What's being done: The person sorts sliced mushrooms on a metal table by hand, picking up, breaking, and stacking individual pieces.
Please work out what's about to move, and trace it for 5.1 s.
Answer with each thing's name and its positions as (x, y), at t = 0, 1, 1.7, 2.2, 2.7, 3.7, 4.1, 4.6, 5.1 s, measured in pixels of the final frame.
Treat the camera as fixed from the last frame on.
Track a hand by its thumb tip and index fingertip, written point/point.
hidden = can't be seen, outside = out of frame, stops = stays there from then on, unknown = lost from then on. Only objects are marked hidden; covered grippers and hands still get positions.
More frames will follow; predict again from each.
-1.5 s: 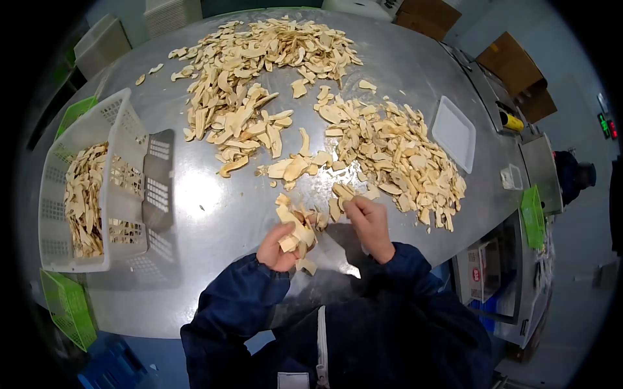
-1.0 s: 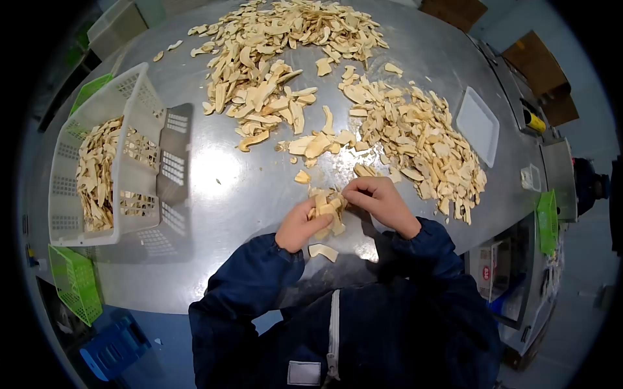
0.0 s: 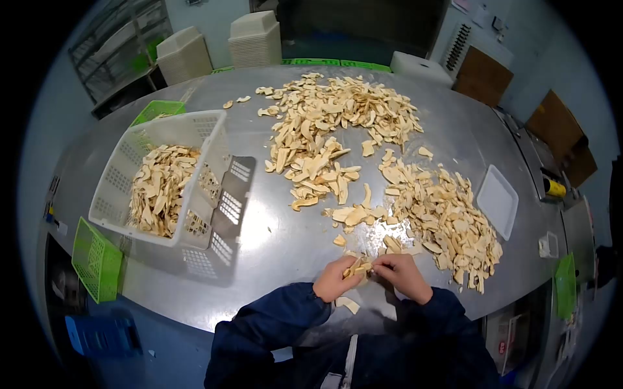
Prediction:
curved mushroom slice: (348, 304) (348, 304) (361, 264) (352, 281) (356, 283) hidden hidden hidden hidden
left hand: (361, 276)/(360, 266) (331, 296)/(337, 280) (367, 269)/(370, 265) (362, 286)/(362, 293) (365, 292)/(365, 298) (342, 248)/(349, 251) (347, 254)/(354, 256) (350, 256)/(358, 241) (342, 252)/(346, 252)
right hand: (378, 267)/(377, 267) (376, 294)/(375, 291) (390, 264)/(392, 250) (419, 238)/(423, 230) (403, 235)/(401, 226) (375, 231)/(378, 231) (384, 233)/(388, 232) (374, 240)/(373, 241) (398, 228)/(393, 219)

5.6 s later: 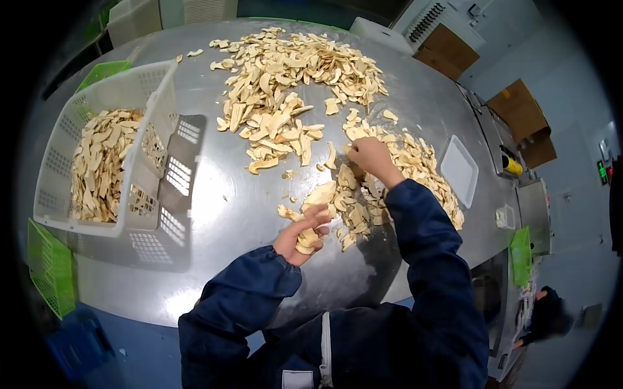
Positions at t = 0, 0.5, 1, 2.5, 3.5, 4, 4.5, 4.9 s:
stack of mushroom slices: (307, 241) (307, 242) (306, 240) (308, 238) (304, 235) (297, 229) (299, 232) (302, 234)
left hand: (311, 217)/(321, 208) (313, 221)/(322, 214) (313, 220)/(320, 213) (312, 220)/(320, 214) (308, 216)/(318, 210) (299, 212)/(307, 203) (304, 214)/(309, 209) (307, 214)/(313, 207)
right hand: (347, 153)/(355, 155) (368, 173)/(371, 169) (364, 184)/(366, 187) (370, 167)/(370, 164) (354, 88)/(359, 83) (353, 88)/(360, 79) (346, 182)/(334, 165) (358, 162)/(358, 153)

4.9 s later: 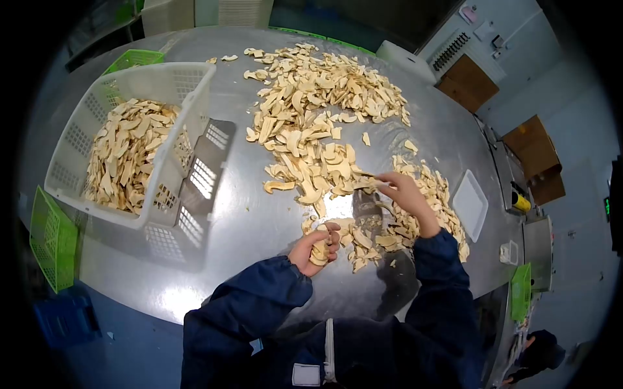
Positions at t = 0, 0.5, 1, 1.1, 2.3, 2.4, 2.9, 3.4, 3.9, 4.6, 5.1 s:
stack of mushroom slices: (319, 252) (319, 248) (323, 253) (322, 254) (325, 264) (325, 263) (327, 266) (325, 259) stops
left hand: (326, 233)/(333, 228) (321, 228)/(331, 216) (328, 234)/(340, 225) (328, 235)/(340, 227) (336, 246)/(341, 245) (336, 247)/(342, 244) (342, 253)/(347, 249) (334, 244)/(342, 229) (332, 245)/(343, 230) (330, 245)/(343, 232) (329, 241)/(339, 228)
right hand: (379, 189)/(378, 181) (351, 191)/(349, 190) (379, 186)/(378, 180) (372, 189)/(371, 182) (346, 206)/(347, 203) (353, 201)/(351, 200) (373, 205)/(372, 206) (373, 206)/(373, 210) (318, 191)/(319, 172) (308, 193)/(319, 185) (336, 193)/(342, 185)

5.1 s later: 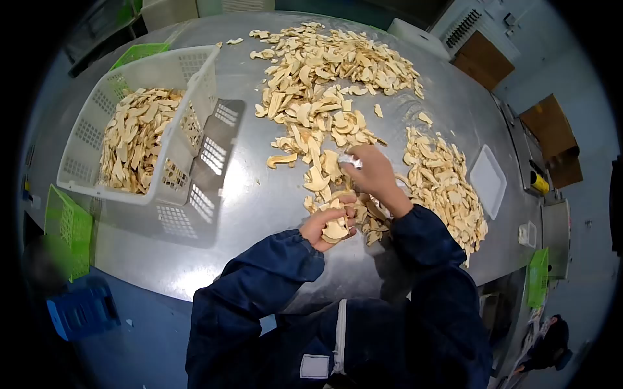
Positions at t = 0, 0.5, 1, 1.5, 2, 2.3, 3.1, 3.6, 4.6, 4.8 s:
oval mushroom slice: (331, 163) (353, 160) (345, 210) (349, 215) hidden hidden hidden hidden hidden hidden
T-shaped mushroom slice: hidden hidden hidden hidden hidden hidden (350, 255) (350, 255) (364, 208) (363, 214)
left hand: (340, 211)/(351, 199) (336, 206)/(346, 191) (337, 206)/(346, 195) (337, 210)/(353, 189) (340, 213)/(359, 202) (338, 208)/(356, 202) (330, 202)/(347, 193) (327, 200)/(344, 190) (346, 216)/(352, 207) (347, 213)/(353, 210)
right hand: (347, 163)/(353, 155) (360, 159)/(364, 169) (356, 191)/(364, 206) (362, 169)/(364, 173) (321, 173)/(334, 171) (366, 163)/(364, 168) (344, 165)/(348, 160) (378, 208)/(373, 202) (364, 224)/(364, 232) (358, 233)/(359, 237)

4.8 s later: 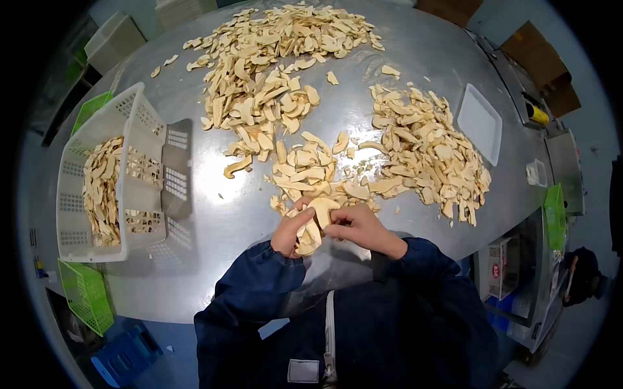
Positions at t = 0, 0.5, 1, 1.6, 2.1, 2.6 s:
T-shaped mushroom slice: (323, 209) (330, 223) (319, 215) (319, 213) (314, 212) (304, 208)
left hand: (311, 208)/(320, 201) (317, 220)/(324, 209) (306, 214)/(315, 196) (305, 211)/(312, 195) (300, 210)/(308, 193) (293, 208)/(301, 189)
right hand: (328, 227)/(332, 229) (336, 219)/(335, 227) (413, 160)/(413, 155) (450, 150)/(452, 154) (476, 148)/(471, 145) (452, 142)/(453, 127)

